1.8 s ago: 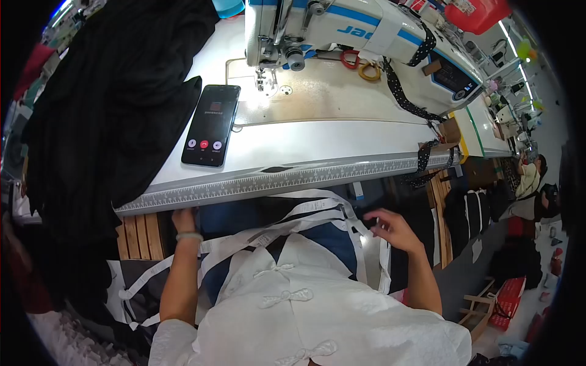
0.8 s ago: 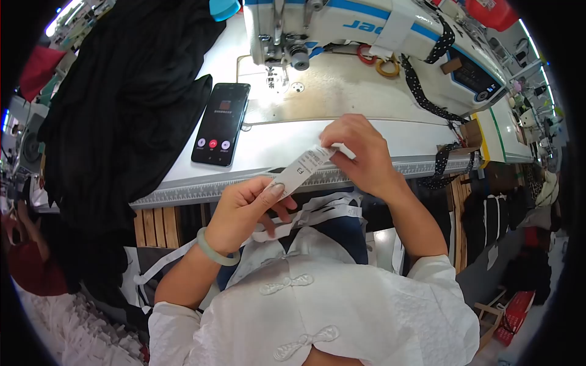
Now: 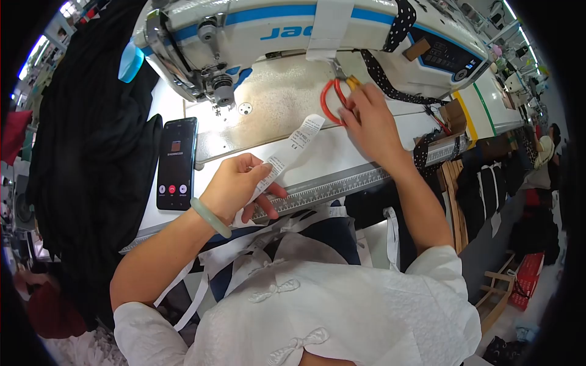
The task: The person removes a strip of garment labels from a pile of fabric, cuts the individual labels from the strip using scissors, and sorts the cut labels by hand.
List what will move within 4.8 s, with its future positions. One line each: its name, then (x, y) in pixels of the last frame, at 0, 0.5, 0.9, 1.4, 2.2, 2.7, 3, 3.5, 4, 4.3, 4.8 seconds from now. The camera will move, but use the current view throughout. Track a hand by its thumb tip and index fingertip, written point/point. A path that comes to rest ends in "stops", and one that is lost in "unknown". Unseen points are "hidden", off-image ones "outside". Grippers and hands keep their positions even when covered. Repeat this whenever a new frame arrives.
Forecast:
red and yellow handled scissors: (341, 89) (371, 200) (329, 220) (325, 216) (351, 169) (368, 154) (343, 238) (333, 227) (341, 206) (342, 197) (375, 131)
long white strip of garment labels: (282, 157) (287, 160) (290, 172) (284, 175) (307, 195) (295, 186) (292, 185) (289, 190) (285, 194) (305, 197) (323, 184)
left hand: (269, 165)/(268, 174) (279, 163)/(276, 170) (279, 172)/(279, 180) (279, 173)/(279, 182) (294, 212)/(299, 208) (281, 194)/(284, 206) (280, 195)/(286, 204) (280, 197)/(287, 206) (276, 198)/(286, 204) (295, 203)/(304, 204) (293, 222)/(308, 220)
right hand: (346, 112)/(349, 96) (364, 227)/(373, 177) (330, 244)/(318, 212) (318, 237)/(317, 208) (337, 180)/(348, 141) (350, 173)/(368, 135) (337, 253)/(338, 231) (324, 238)/(326, 221) (332, 212)/(335, 206) (325, 220)/(334, 184) (364, 156)/(367, 112)

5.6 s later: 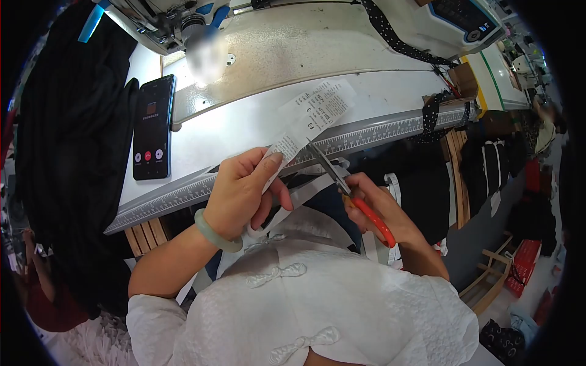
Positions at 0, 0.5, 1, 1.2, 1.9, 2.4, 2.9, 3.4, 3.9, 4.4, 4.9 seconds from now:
red and yellow handled scissors: (351, 195) (341, 185) (343, 185) (343, 186) (352, 162) (369, 83) (375, 201) (345, 188) (349, 179) (366, 136) (345, 78)
long white strip of garment labels: (293, 142) (291, 145) (288, 148) (288, 149) (289, 154) (313, 150) (295, 150) (296, 151) (290, 154) (298, 138) (292, 96)
cut white garment label: hidden hidden hidden hidden hidden hidden hidden hidden hidden (350, 81) (347, 53)
right hand: (340, 215)/(344, 189) (332, 199)/(334, 179) (333, 199)/(333, 176) (331, 198)/(334, 176) (344, 177)/(345, 155) (360, 112)/(366, 67) (366, 222)/(367, 189) (338, 203)/(336, 184) (346, 189)/(341, 180) (356, 156)/(359, 136) (341, 89)/(350, 77)

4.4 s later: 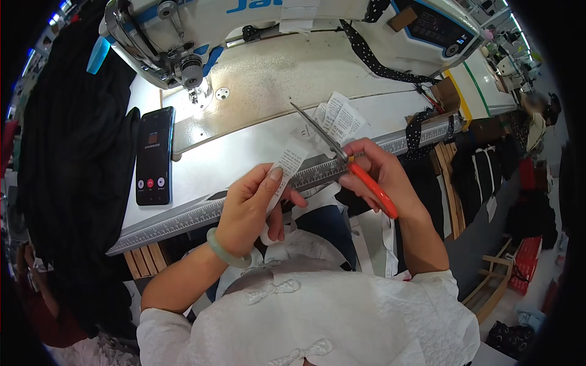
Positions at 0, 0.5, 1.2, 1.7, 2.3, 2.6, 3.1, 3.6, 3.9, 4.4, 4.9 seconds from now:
red and yellow handled scissors: (350, 162) (329, 109) (356, 92) (358, 197) (350, 189) (357, 180) (349, 143) (374, 198) (354, 206) (342, 198) (352, 181)
long white strip of garment labels: (287, 167) (282, 128) (303, 153) (302, 158) (298, 160) (298, 161) (326, 171) (300, 156) (301, 160) (297, 163) (295, 169)
cut white garment label: (333, 112) (330, 85) (331, 97) stops
left hand: (275, 170)/(293, 177) (281, 121)/(298, 121) (295, 161)/(303, 176) (296, 163)/(307, 175) (296, 163)/(306, 175) (297, 162)/(306, 176) (317, 176)/(323, 188) (293, 164)/(301, 180) (293, 165)/(302, 180) stops
right hand: (340, 181)/(344, 162) (326, 120)/(334, 107) (351, 109)/(361, 79) (355, 208)/(348, 197) (343, 200)/(341, 187) (350, 192)/(348, 184) (344, 162)/(347, 124) (364, 219)/(367, 182) (345, 223)/(348, 201) (336, 212)/(336, 194) (345, 189)/(343, 185)

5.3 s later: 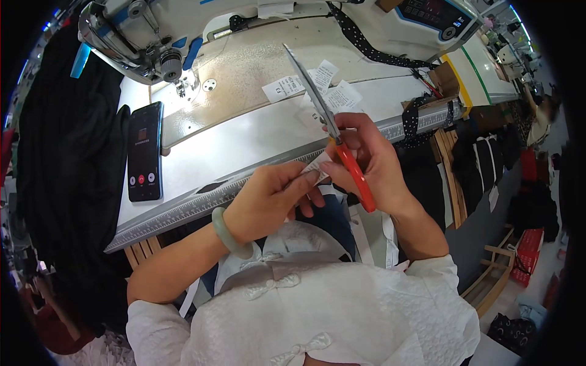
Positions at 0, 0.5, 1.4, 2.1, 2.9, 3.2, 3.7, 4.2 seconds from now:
red and yellow handled scissors: (338, 142) (374, 147) (328, 192) (331, 152) (352, 200) (336, 185) (338, 179) (339, 147)
long white strip of garment labels: (316, 168) (282, 155) (280, 158) (310, 174) (285, 150) (280, 156) (279, 160) (311, 174)
left hand: (314, 175)/(322, 185) (273, 165)/(287, 176) (274, 165)/(287, 177) (303, 179)/(312, 192) (275, 161)/(286, 175) (274, 162)/(286, 175) (275, 162)/(287, 176) (301, 186)/(309, 194)
right hand: (325, 169)/(332, 126) (355, 171)/(366, 126) (321, 209)/(318, 188) (327, 168)/(330, 130) (343, 215)/(344, 198) (328, 199)/(328, 181) (329, 192)/(330, 180) (328, 170)/(334, 129)

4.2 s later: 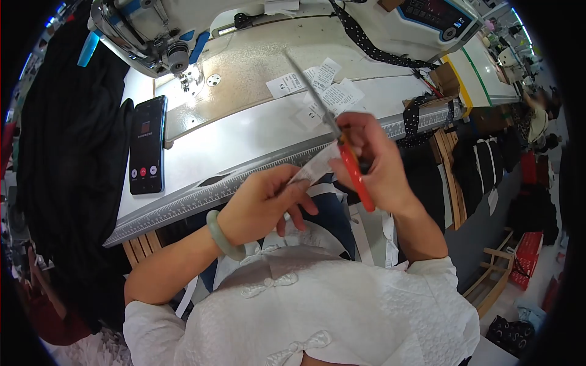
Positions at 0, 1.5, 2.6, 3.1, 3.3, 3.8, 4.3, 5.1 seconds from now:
red and yellow handled scissors: (342, 142) (337, 189) (338, 88) (343, 198) (333, 189) (336, 180) (323, 170) (352, 109)
long white strip of garment labels: (314, 167) hidden (289, 150) (283, 151) (279, 157) (274, 165) (304, 184) (314, 148)
right hand: (331, 164)/(337, 124) (328, 207)/(331, 183) (334, 116)/(347, 79) (335, 218)/(339, 193) (324, 209)/(328, 186) (329, 192)/(330, 180) (310, 193)/(317, 149) (343, 143)/(332, 74)

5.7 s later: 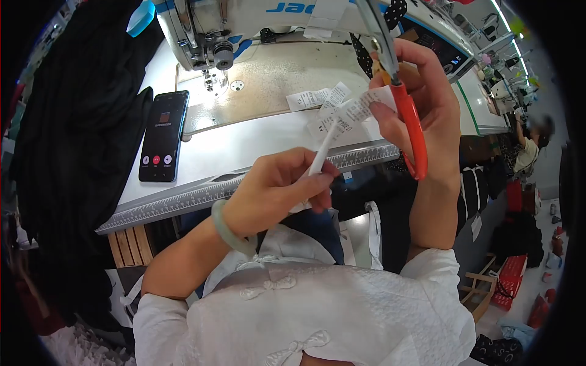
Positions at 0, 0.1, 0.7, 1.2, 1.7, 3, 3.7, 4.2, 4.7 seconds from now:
red and yellow handled scissors: (396, 87) (416, 92) (413, 104) (371, 158) (327, 178) (298, 204) (304, 212) (358, 217) (383, 189)
long white strip of garment labels: (332, 133) (342, 144) (313, 168) (279, 149) (264, 161) hidden (272, 148) (315, 116) (330, 121)
left hand: (324, 181)/(326, 171) (299, 169)/(312, 187) (291, 171)/(323, 191) (253, 162)/(257, 150) (239, 172)/(243, 166) unknown
right hand: (373, 115)/(381, 50) (382, 110)/(398, 53) (363, 118)/(396, 73) (348, 176)/(366, 136) (325, 192)/(328, 165) (290, 215)/(292, 203) (296, 228)/(303, 210) (350, 237)/(351, 209) (365, 207)/(377, 174)

